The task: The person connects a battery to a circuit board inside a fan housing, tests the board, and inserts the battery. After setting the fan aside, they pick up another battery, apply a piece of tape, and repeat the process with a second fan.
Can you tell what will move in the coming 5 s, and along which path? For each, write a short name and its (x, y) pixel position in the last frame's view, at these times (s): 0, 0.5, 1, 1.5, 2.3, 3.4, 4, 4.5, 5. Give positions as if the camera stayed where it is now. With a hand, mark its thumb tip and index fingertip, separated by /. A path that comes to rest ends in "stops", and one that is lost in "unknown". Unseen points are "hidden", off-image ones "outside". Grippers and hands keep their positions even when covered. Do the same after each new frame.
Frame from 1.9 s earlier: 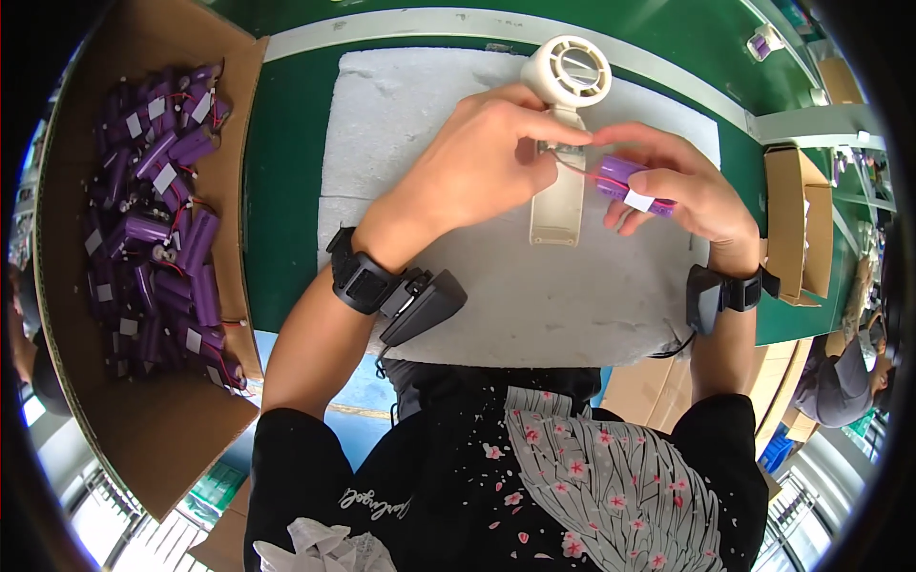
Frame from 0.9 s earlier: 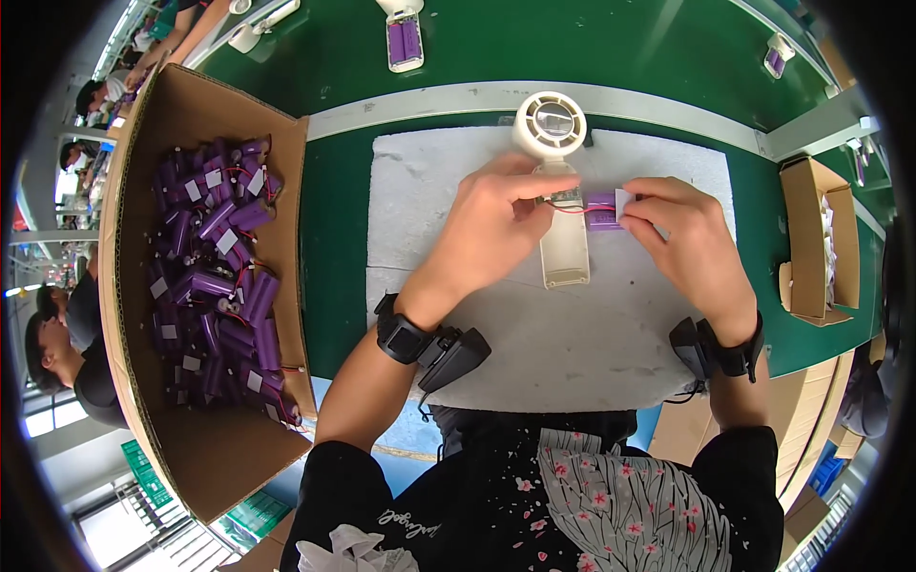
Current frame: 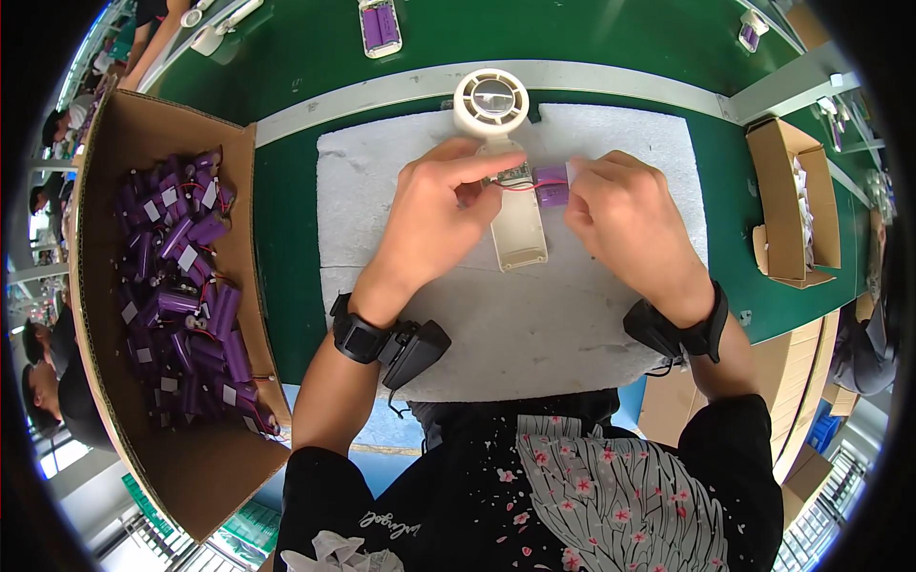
purple battery pack: (558, 186) (554, 185) (552, 185) (545, 186) (557, 183) (576, 238) (583, 227) (575, 219) (541, 238)
left hand: (490, 188)/(518, 155) (484, 189)/(517, 153) (483, 188)/(513, 153) (479, 189)/(509, 152) (481, 189)/(510, 152) (489, 189)/(520, 153) (516, 192)/(520, 159) (515, 184)/(521, 161) (508, 190)/(518, 163)
right hand: (588, 198)/(591, 194) (584, 194)/(592, 192) (581, 202)/(590, 205) (573, 193)/(583, 188) (592, 169)/(597, 159) (576, 244)/(558, 220) (612, 273)/(538, 172) (597, 279)/(541, 171) (562, 289)/(526, 200)

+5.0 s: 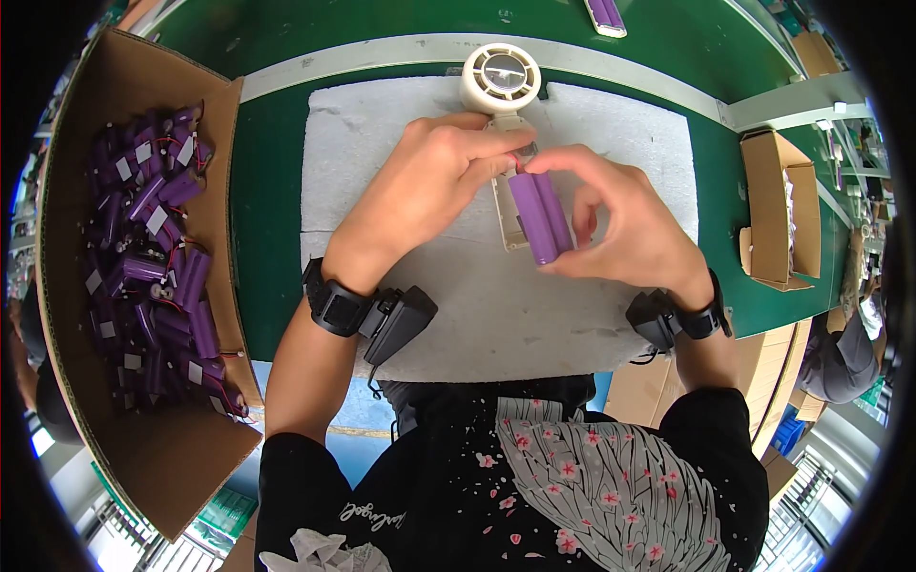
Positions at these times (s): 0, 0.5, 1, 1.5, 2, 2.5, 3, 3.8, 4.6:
white handheld fan housing: (511, 140) (513, 144) (520, 143) (524, 141) (520, 142) (527, 140) (528, 139) (526, 136) (532, 144)
left hand: (512, 164)/(524, 137) (495, 171)/(522, 141) (495, 159)/(536, 134) (505, 164)/(525, 139) (500, 162)/(537, 132) (486, 160)/(535, 134) (490, 165)/(528, 138) (512, 171)/(538, 138) (519, 201)/(530, 144)
right hand: (558, 270)/(530, 176) (550, 255)/(530, 183) (552, 260)/(532, 187) (568, 268)/(542, 189) (556, 251)/(525, 188) (553, 246)/(535, 196) (548, 248)/(534, 197) (542, 239)/(544, 195) (536, 252)/(512, 163)

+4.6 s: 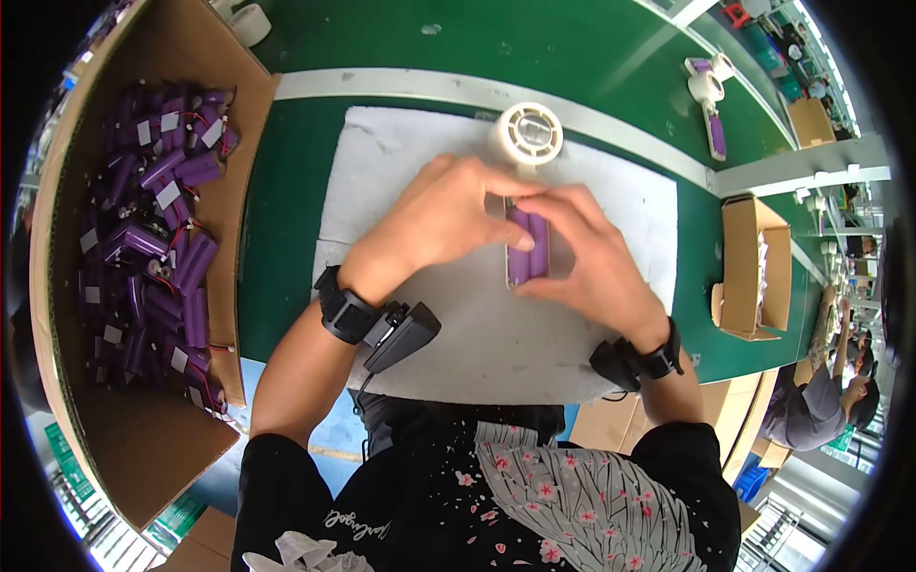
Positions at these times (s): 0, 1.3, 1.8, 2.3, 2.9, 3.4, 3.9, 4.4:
white handheld fan housing: (528, 189) (608, 41) stops
purple battery pack: (528, 243) (606, 58) stops
purple battery pack: hidden hidden hidden hidden (509, 120) (497, 110) (485, 97) (501, 104)
left hand: (524, 240)/(540, 191) (514, 146)/(520, 118) (367, 92)/(341, 59) (229, 146)/(213, 134) (503, 25)/(505, 27) (478, 44)/(526, 78) (462, 38)/(500, 98) (512, 59)/(510, 107)
right hand: (531, 288)/(524, 205) (496, 133)/(495, 107) (488, 122)/(482, 121) (468, 134)/(465, 130) (476, 133)/(494, 75) (484, 127)/(508, 67) (483, 130)/(486, 145) (490, 131)/(486, 157)

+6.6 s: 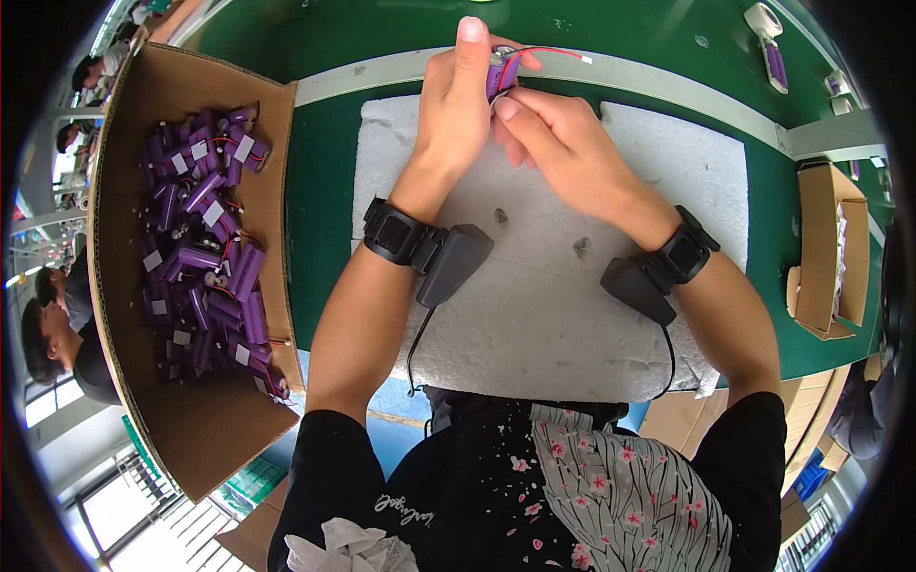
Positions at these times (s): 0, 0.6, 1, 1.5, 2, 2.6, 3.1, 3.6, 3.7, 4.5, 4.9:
left hand: (464, 14)/(528, 71) (464, 14)/(529, 70) (458, 13)/(531, 71) (476, 17)/(530, 71) (504, 24)/(523, 72) (511, 28)/(520, 75) (548, 56)/(525, 68) (534, 47)/(533, 71) (522, 37)/(532, 70) (515, 36)/(529, 63) (540, 67)/(530, 72)

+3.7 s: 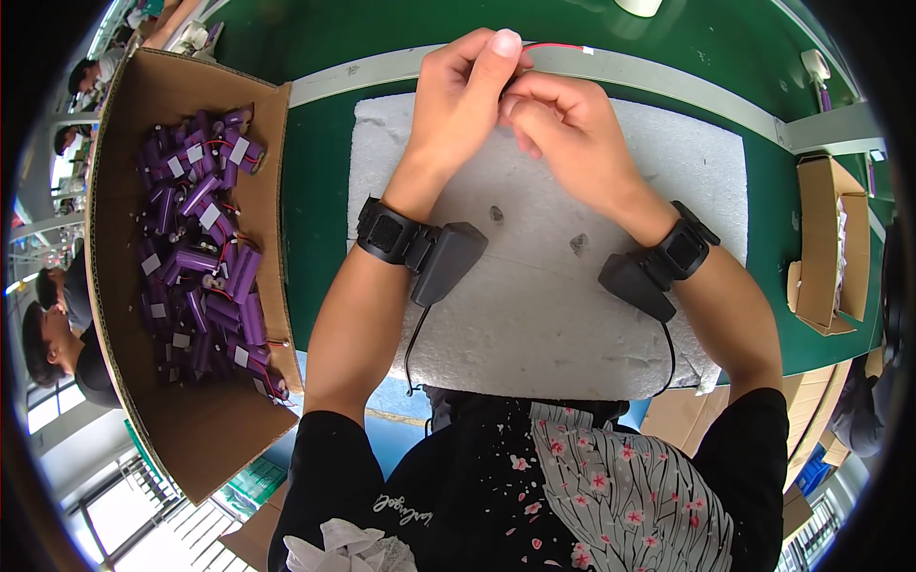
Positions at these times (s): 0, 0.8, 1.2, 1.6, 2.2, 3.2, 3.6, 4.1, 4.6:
purple battery pack: (498, 71) (500, 71) (499, 73) (511, 77) (455, 66) (470, 57) (479, 58) (477, 72) (457, 76)
white tape backing piece: hidden hidden hidden (514, 102) (513, 79) hidden hidden hidden hidden
left hand: (515, 32)/(526, 65) (507, 31)/(523, 58) (533, 61)/(524, 68) (476, 18)/(533, 48) (433, 14)/(466, 16) (451, 9)/(477, 29) (474, 19)/(497, 35) (469, 36)/(491, 43) (458, 41)/(468, 40)
right hand: (512, 108)/(502, 121) (504, 104)/(498, 113) (511, 110)/(504, 114) (526, 113)/(517, 120) (527, 92)/(521, 104) (484, 564)/(500, 539) outside (555, 490)/(280, 555) (674, 453)/(641, 394)

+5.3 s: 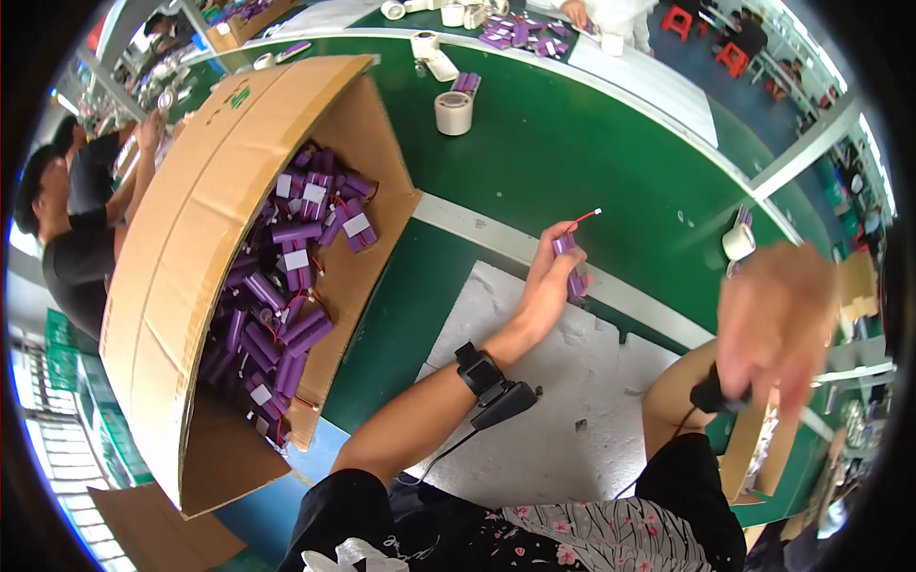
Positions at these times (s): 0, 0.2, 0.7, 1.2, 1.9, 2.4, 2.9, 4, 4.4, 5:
purple battery pack: (570, 266) (582, 262) (595, 267) (608, 273) (616, 261) (594, 251) (666, 403) (619, 432) stops
white handheld fan housing: (434, 56) (434, 56) hidden hidden (664, 257) (623, 384) (608, 427) (620, 395) stops
left hand: (578, 243)/(571, 225) (588, 248)/(578, 223) (623, 282)/(622, 251) (621, 283)/(621, 255) (624, 274)/(623, 246) (614, 273)/(609, 226) (654, 413)/(690, 390) (579, 412)/(609, 401) (575, 404)/(598, 407) (582, 411)/(599, 407)
right hand: (789, 412)/(757, 383) (563, 86)/(534, 84) (453, 76)/(454, 74) (433, 91)/(430, 83) (740, 255)/(762, 243) (587, 455)/(583, 450) (632, 414)/(663, 371) (602, 418)/(611, 409) stops

